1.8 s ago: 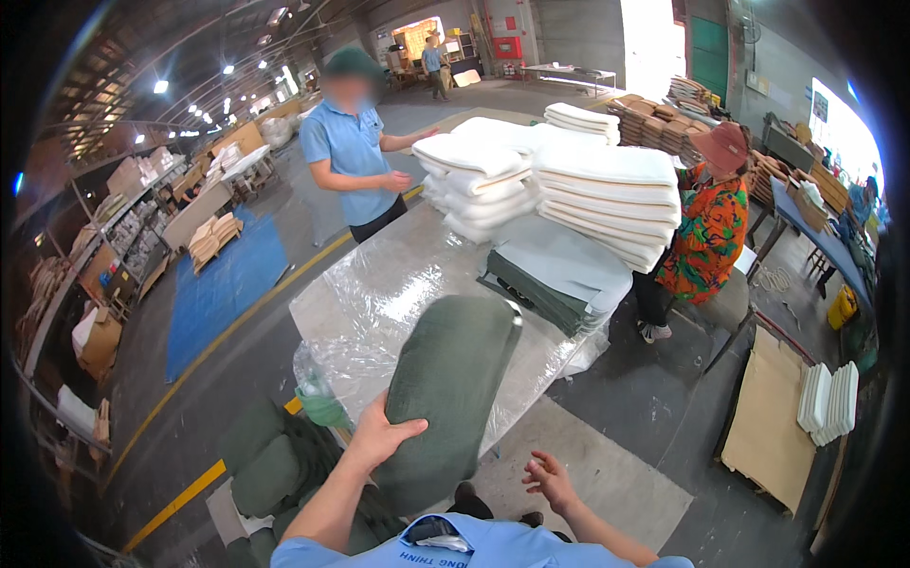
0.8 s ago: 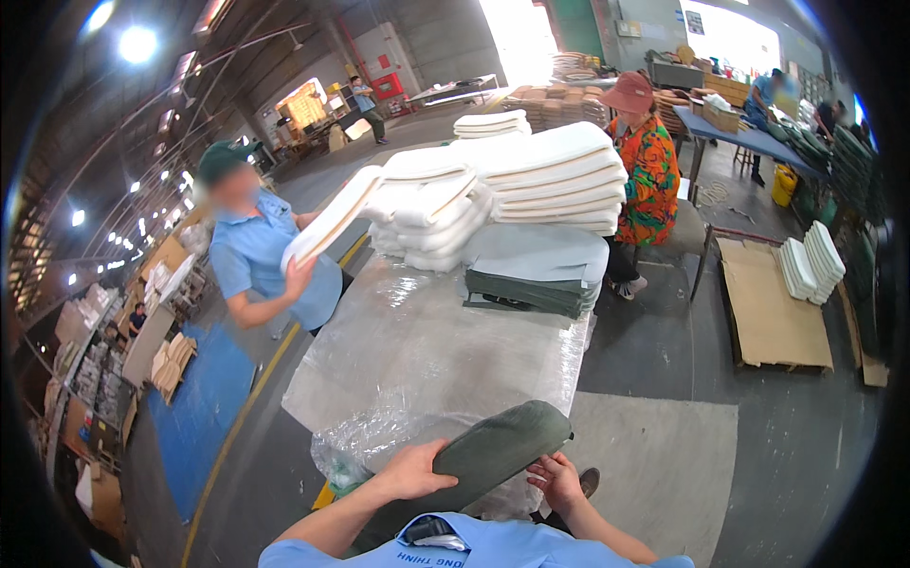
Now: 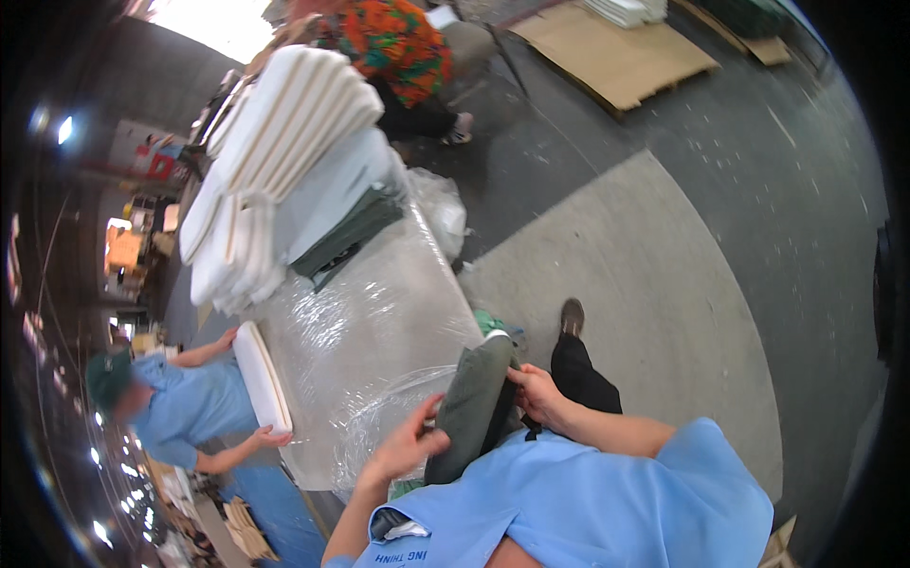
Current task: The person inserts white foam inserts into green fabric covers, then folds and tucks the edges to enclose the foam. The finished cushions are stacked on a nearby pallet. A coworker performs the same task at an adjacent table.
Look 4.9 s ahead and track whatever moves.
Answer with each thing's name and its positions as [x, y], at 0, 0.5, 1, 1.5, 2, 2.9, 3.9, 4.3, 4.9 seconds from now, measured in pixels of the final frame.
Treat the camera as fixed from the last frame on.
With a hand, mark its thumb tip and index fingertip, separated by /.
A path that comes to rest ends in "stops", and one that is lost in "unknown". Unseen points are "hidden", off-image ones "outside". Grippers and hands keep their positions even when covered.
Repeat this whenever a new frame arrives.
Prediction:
foam cushion in dark green fabric cover: [475, 409] [466, 409] [469, 411] [507, 413] [537, 420] [560, 407] [517, 384] [519, 387] [505, 385]
left hand: [446, 432]/[442, 399] [509, 340]/[504, 341] [510, 348]/[501, 348] [549, 347]/[540, 352] [533, 339]/[529, 349] [549, 330]/[547, 341] [497, 329]/[496, 330] [486, 396]/[501, 390] [477, 379]/[472, 373]
right hand: [505, 367]/[513, 373] [507, 356]/[503, 363] [512, 349]/[501, 354] [554, 341]/[531, 349] [532, 338]/[521, 355] [548, 354]/[549, 355] [537, 311]/[523, 324] [540, 305]/[527, 335] [500, 292]/[502, 329]

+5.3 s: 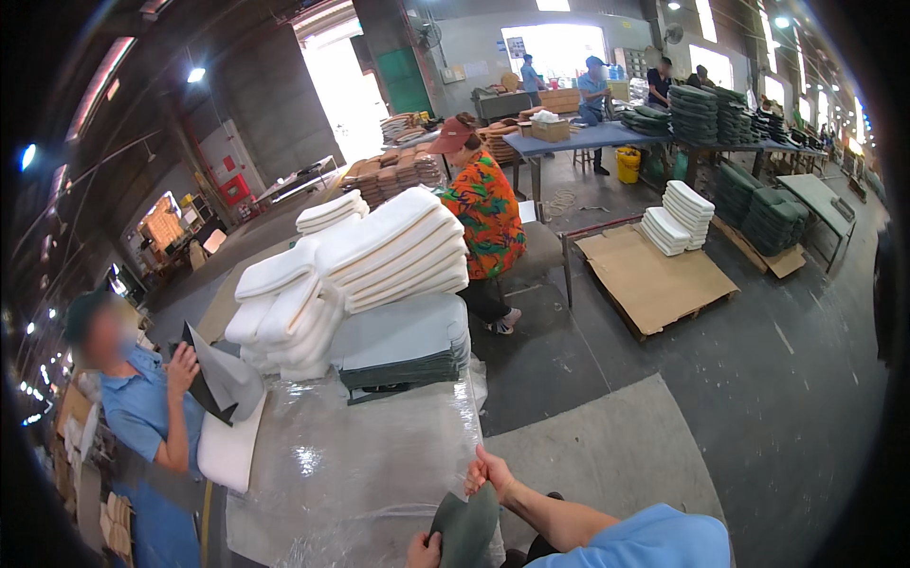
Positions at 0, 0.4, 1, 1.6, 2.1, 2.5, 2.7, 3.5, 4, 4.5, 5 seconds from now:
foam cushion in dark green fabric cover: [466, 531] [467, 527] [466, 530] [466, 540] [463, 548] [469, 553] [479, 558] [419, 559] [389, 489] [475, 551] [482, 555]
left hand: [440, 529]/[438, 529] [420, 521]/[416, 522] [432, 567]/outside [409, 567]/outside outside outside outside outside [345, 511]/[362, 508] [438, 551]/[437, 554] [431, 546]/[432, 553]
right hand: [478, 443]/[478, 474] [458, 502]/[461, 497] [452, 505]/[466, 505] [437, 501]/[453, 501] [430, 500]/[443, 508] [431, 498]/[445, 505] [440, 497]/[455, 504] [457, 541]/[421, 532] [435, 497]/[425, 487] [514, 546]/[517, 548] [453, 511]/[459, 507]

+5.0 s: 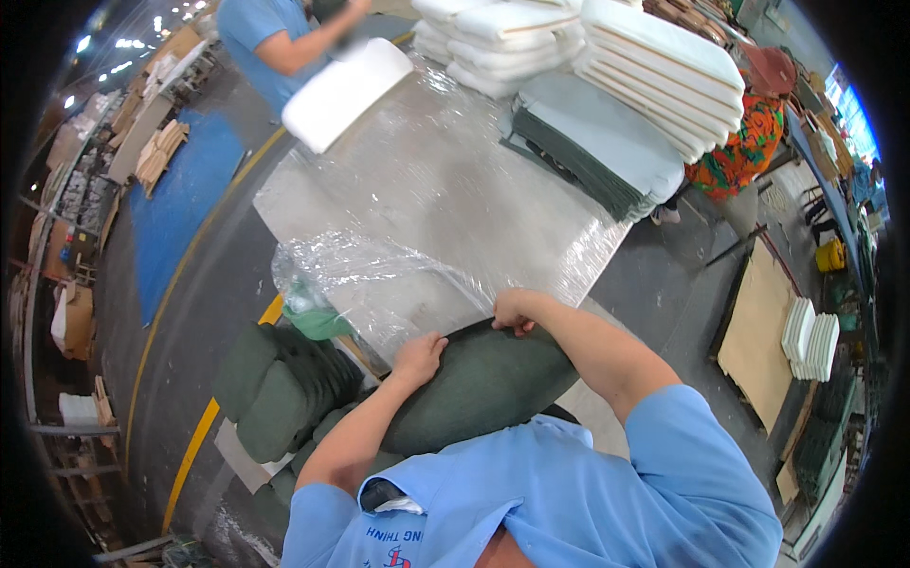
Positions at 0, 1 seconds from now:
right hand: [496, 326]/[502, 326] [484, 305]/[491, 307]

